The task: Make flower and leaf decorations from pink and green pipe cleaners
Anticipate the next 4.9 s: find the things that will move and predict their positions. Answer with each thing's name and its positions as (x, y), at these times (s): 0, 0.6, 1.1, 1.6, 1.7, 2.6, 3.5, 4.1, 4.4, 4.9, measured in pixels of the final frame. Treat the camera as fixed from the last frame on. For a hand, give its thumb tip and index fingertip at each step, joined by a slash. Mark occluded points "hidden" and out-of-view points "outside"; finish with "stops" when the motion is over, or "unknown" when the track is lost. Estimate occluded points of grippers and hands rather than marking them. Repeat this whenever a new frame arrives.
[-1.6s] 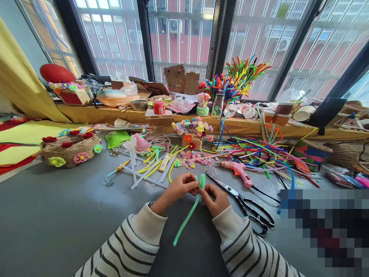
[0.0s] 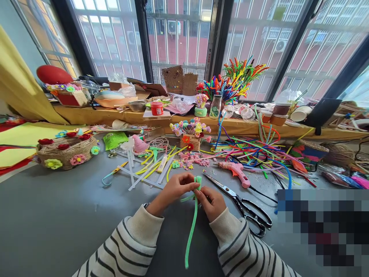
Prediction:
green pipe cleaner leaf piece: (197, 192) (204, 190) (198, 193) (202, 191) (202, 191) (199, 193) (194, 186) (198, 197) (197, 197) (194, 188)
left hand: (200, 185)/(196, 186) (198, 182)/(194, 187) (199, 185)/(192, 186) (198, 183)/(193, 186) (199, 184)/(198, 186) (198, 183)/(199, 186) (196, 180)/(194, 182) (201, 196)/(200, 195) (202, 195)/(201, 199) (199, 182)/(198, 186)
right hand: (197, 191)/(196, 204) (205, 186)/(204, 198) (199, 190)/(199, 202) (204, 186)/(202, 198) (204, 186)/(204, 197) (198, 190)/(196, 196) (201, 187)/(202, 191) (204, 185)/(205, 191) stops

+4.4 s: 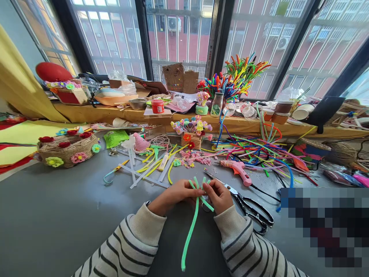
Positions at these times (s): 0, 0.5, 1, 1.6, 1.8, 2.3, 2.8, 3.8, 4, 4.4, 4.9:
green pipe cleaner leaf piece: (199, 195) (196, 186) (200, 190) (201, 188) (204, 187) (208, 186) (201, 189) (202, 189) (202, 187) (201, 187) (202, 194)
left hand: (204, 193)/(203, 197) (200, 180)/(199, 184) (202, 183)/(201, 187) (201, 183)/(197, 186) (202, 181)/(203, 184) (207, 192)/(204, 194) (201, 181)/(202, 183) (200, 180)/(198, 178) (198, 178)/(196, 177) (201, 183)/(198, 185) (204, 190)/(203, 191)
right hand: (204, 184)/(209, 192) (205, 182)/(210, 190) (209, 180)/(212, 187) (201, 185)/(201, 190) (206, 183)/(206, 188) (209, 182)/(209, 187) (203, 185)/(203, 191) (202, 185)/(204, 192) (204, 183)/(205, 191) (205, 184)/(206, 189) (205, 184)/(205, 187)

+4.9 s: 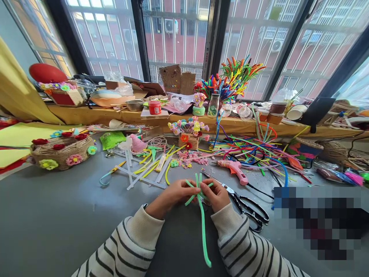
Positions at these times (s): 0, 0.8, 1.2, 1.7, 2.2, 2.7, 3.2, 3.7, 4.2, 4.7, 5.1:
green pipe cleaner leaf piece: (199, 194) (203, 191) (197, 183) (197, 185) (197, 185) (197, 185) (196, 186) (195, 186) (196, 186) (198, 186) (201, 191)
left hand: (201, 190)/(200, 191) (204, 189)/(201, 190) (195, 179)/(193, 182) (197, 182)/(195, 185) (197, 182)/(195, 184) (196, 181)/(194, 181) (197, 180)/(192, 184) (196, 180)/(192, 184) (197, 179)/(192, 185) (197, 181)/(194, 184) (200, 186)/(200, 185)
right hand: (202, 184)/(202, 187) (205, 180)/(207, 184) (201, 187)/(202, 184) (206, 182)/(204, 179) (203, 184)/(203, 182) (204, 182)/(205, 180) (202, 188)/(195, 183) (201, 189)/(194, 187) (201, 190)/(196, 187) (203, 183)/(204, 188) (203, 182)/(205, 190)

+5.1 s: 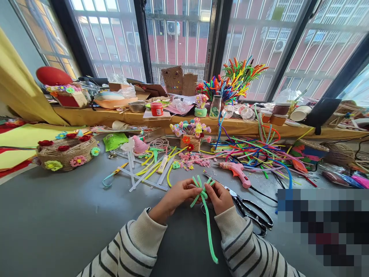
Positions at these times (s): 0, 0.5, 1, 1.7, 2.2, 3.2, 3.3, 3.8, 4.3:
green pipe cleaner leaf piece: (203, 194) (204, 195) (201, 188) stops
left hand: (202, 189)/(202, 188) (204, 192)/(201, 193) (201, 187)/(199, 186) (200, 185)/(198, 186) (199, 186)/(193, 187) (198, 185)/(194, 186) (198, 186)/(195, 186) (199, 186)/(199, 188) (199, 186)/(198, 188)

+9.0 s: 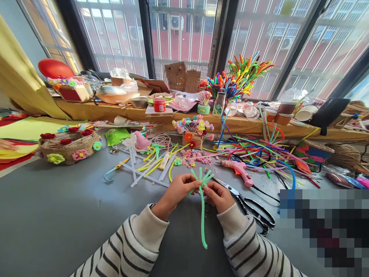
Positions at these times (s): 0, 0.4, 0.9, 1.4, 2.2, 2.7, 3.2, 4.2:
right hand: (204, 187)/(203, 191) (208, 186)/(204, 186) (207, 189)/(203, 191) (206, 187)/(210, 196) (208, 189)/(211, 196) (208, 191)/(206, 188) (208, 189)/(205, 191) (207, 185)/(208, 189)

